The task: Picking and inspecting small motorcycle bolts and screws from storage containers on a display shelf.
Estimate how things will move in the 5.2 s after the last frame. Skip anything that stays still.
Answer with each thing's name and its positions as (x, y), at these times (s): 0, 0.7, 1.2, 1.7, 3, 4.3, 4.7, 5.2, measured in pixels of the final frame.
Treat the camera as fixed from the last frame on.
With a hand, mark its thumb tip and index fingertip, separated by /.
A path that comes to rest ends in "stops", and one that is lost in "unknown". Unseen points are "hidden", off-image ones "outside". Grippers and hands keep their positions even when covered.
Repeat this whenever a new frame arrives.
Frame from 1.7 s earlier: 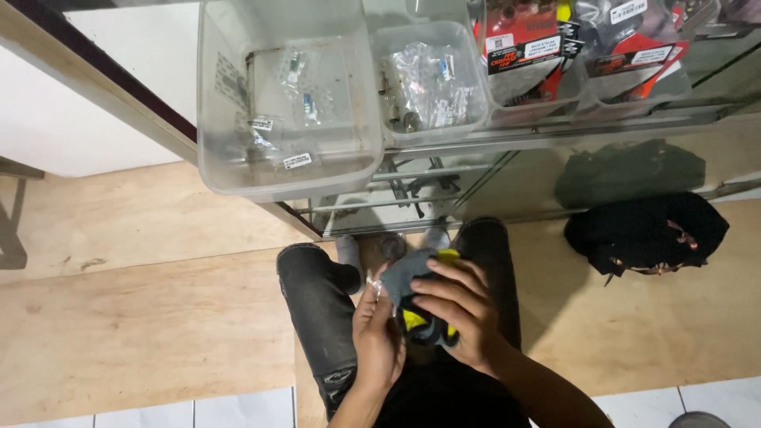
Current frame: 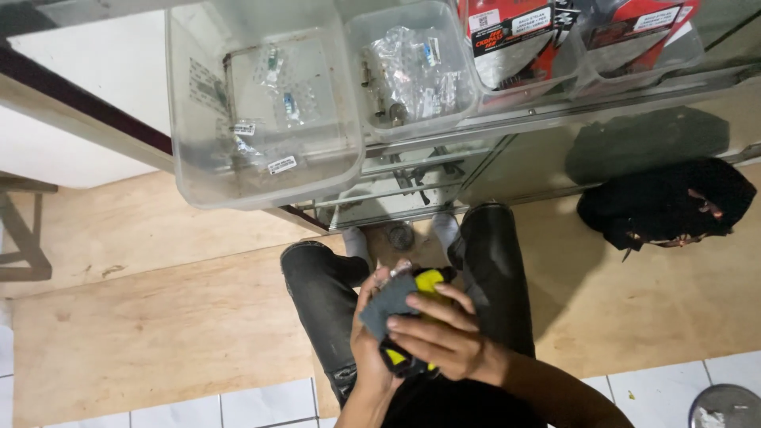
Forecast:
gray and yellow cloth: (402, 314) (436, 271) (425, 314) (423, 316) (431, 294) (430, 292) (419, 323) (419, 320)
small clear packet with blue part: (397, 270) (389, 286) (389, 282) (385, 292) (401, 272) (395, 301) (390, 306) (383, 313)
left hand: (388, 302)/(388, 270) (378, 297)/(390, 272) (386, 299)/(396, 273) (403, 301)/(395, 274) (406, 294)/(410, 263) (358, 288)/(407, 284) (359, 287)/(399, 317) (355, 291)/(408, 302)
right hand: (396, 331)/(391, 331) (428, 288)/(433, 285) (417, 330)/(426, 318) (430, 336)/(428, 321) (423, 299)/(417, 297) (414, 308)/(414, 310) (408, 326)/(409, 333) (420, 338)/(415, 338)

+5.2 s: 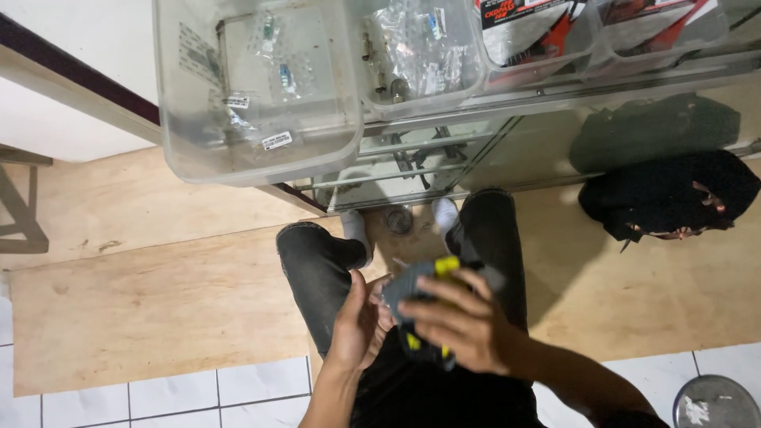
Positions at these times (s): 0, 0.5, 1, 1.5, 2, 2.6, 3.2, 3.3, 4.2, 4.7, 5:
gray and yellow cloth: (419, 304) (446, 287) (442, 303) (430, 316) (439, 292) (437, 285) (440, 280) (426, 310) (410, 311) (426, 303) (413, 318)
small clear packet with blue part: (382, 297) (400, 297) (398, 294) (401, 291) (402, 309) (399, 301) (400, 294) (391, 289) (395, 271) (396, 281) (392, 278)
left hand: (354, 275)/(408, 286) (368, 285)/(412, 277) (367, 282)/(412, 276) (374, 285)/(416, 276) (375, 292)/(409, 314) (364, 283)/(412, 291) (365, 284)/(414, 277) (366, 281)/(418, 274) (356, 283)/(405, 253) (369, 293)/(414, 267) (360, 292)/(410, 266)
right hand: (419, 323)/(414, 323) (432, 313)/(422, 305) (432, 328)/(429, 326) (428, 337)/(421, 332) (428, 320)/(433, 320) (427, 311)/(421, 308) (429, 302)/(423, 302) (417, 323)/(414, 323) (407, 340)/(394, 337) (417, 324)/(411, 319) (404, 335)/(402, 338)

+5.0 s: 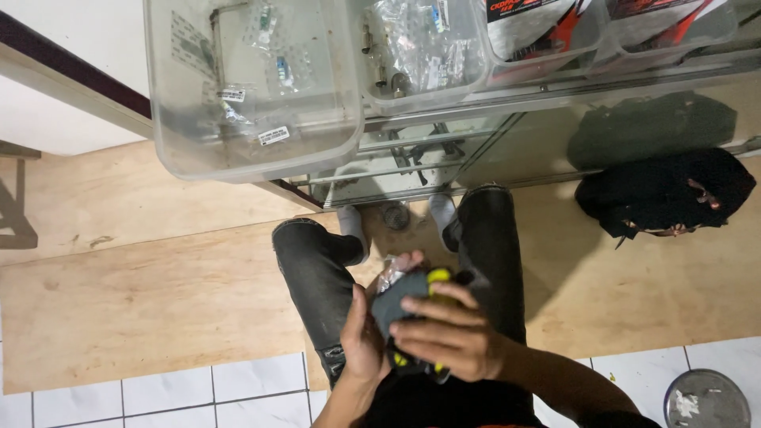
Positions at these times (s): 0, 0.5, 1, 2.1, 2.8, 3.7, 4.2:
gray and yellow cloth: (411, 315) (419, 307) (424, 328) (444, 265) (426, 285) stops
left hand: (359, 289)/(409, 263) (362, 290)/(409, 266) (365, 283)/(399, 257) (366, 279)/(399, 276) (384, 285)/(382, 252) (368, 285)/(397, 266) (390, 297)/(404, 266)
right hand: (402, 332)/(400, 336) (410, 328)/(404, 325) (422, 349)/(417, 343) (431, 278)/(433, 275) (433, 280)/(413, 268) (411, 302)/(409, 301) (409, 303)/(416, 298)

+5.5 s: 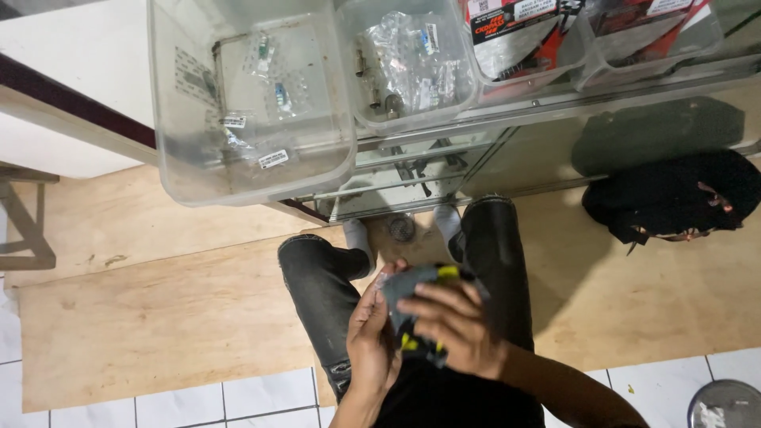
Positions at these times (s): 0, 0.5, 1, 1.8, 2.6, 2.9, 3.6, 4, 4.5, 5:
gray and yellow cloth: (419, 307) (433, 292) (403, 320) (410, 315) (416, 252) (420, 250) (415, 256) (413, 258) (414, 254) (456, 241)
small clear packet with blue part: (385, 283) (390, 295) (381, 282) (383, 288) (482, 46) (466, 62) (453, 83) stops
small clear packet with blue part: (284, 95) (284, 95) (284, 95) (284, 95) (284, 95) (284, 95) (284, 95) (280, 86) (273, 71) (379, 270)
left hand: (386, 300)/(396, 267) (377, 298)/(391, 268) (371, 296)/(385, 268) (371, 300)/(388, 273) (427, 84)/(435, 72) (424, 85)/(435, 75) (327, 68)/(327, 62) (307, 132)/(265, 93) (308, 108)/(279, 73) (389, 278)/(381, 260)
right hand: (405, 327)/(410, 326) (417, 314)/(429, 315) (403, 337)/(399, 338) (411, 337)/(417, 337) (425, 255)/(415, 246) (429, 252)/(415, 244) (425, 256)/(413, 248) (422, 257)/(408, 249) (426, 255)/(416, 242) (458, 258)/(460, 235)

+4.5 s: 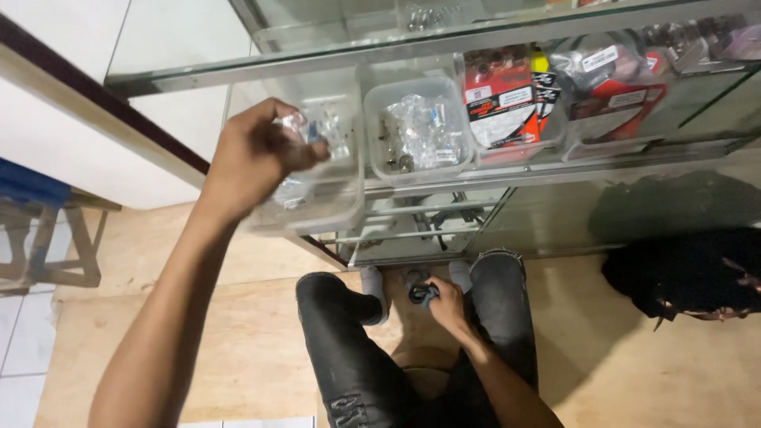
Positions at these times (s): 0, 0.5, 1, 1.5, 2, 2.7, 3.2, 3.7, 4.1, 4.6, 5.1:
gray and yellow cloth: (422, 292) (458, 279) (413, 314) (418, 322) (415, 340) (423, 341) (426, 345) (425, 332) (421, 335) (426, 346) (428, 348)
small clear packet with blue part: (308, 128) (383, 299) (382, 293) (387, 305) (405, 294) (406, 291) (407, 298) (406, 301) (406, 303) (405, 306) hidden
left hand: (331, 157)/(312, 130) (392, 307)/(386, 291) (366, 317)/(396, 291) (379, 327)/(404, 294) (395, 324)/(399, 286) (395, 317)/(397, 280) (398, 325)/(400, 285) (407, 332)/(423, 313) (391, 317)/(419, 305) (381, 317)/(428, 304) (372, 316)/(428, 316)
right hand: (434, 294)/(425, 281) (460, 296)/(461, 273) (403, 336)/(402, 329) (403, 341)/(412, 320) (410, 354)/(407, 347) (430, 353)/(421, 343) (418, 356)/(415, 350) (414, 343)/(416, 335) (413, 356)/(406, 346) (430, 374)/(421, 363) (426, 367)/(417, 355)

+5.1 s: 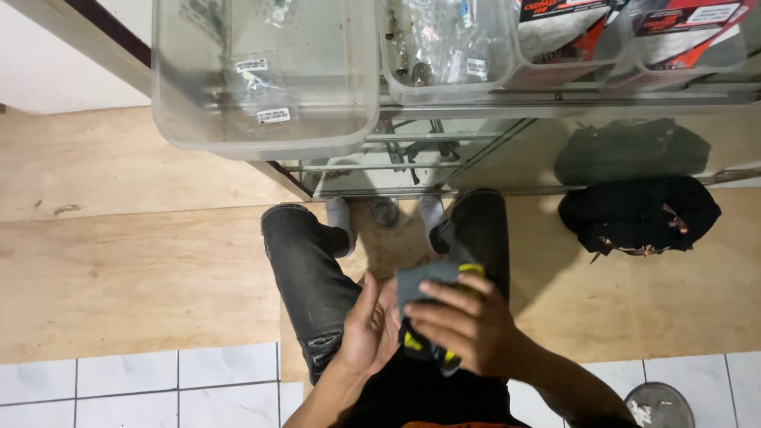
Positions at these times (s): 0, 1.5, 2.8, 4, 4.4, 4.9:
gray and yellow cloth: (428, 309) (424, 300) (447, 310) (440, 262) (442, 273) (483, 233)
small clear packet with blue part: hidden (391, 273) (404, 274) (404, 231) (414, 226) (418, 244)
left hand: (368, 274)/(431, 276) (386, 289)/(404, 251) (404, 290)/(427, 273) (405, 249)/(427, 229) (400, 247)/(425, 227) (398, 250)/(420, 220)
right hand: (426, 329)/(415, 315) (414, 316)/(419, 311) (435, 341)/(433, 317) (424, 272)/(426, 267) (420, 287)/(420, 286) (442, 252)/(458, 246)

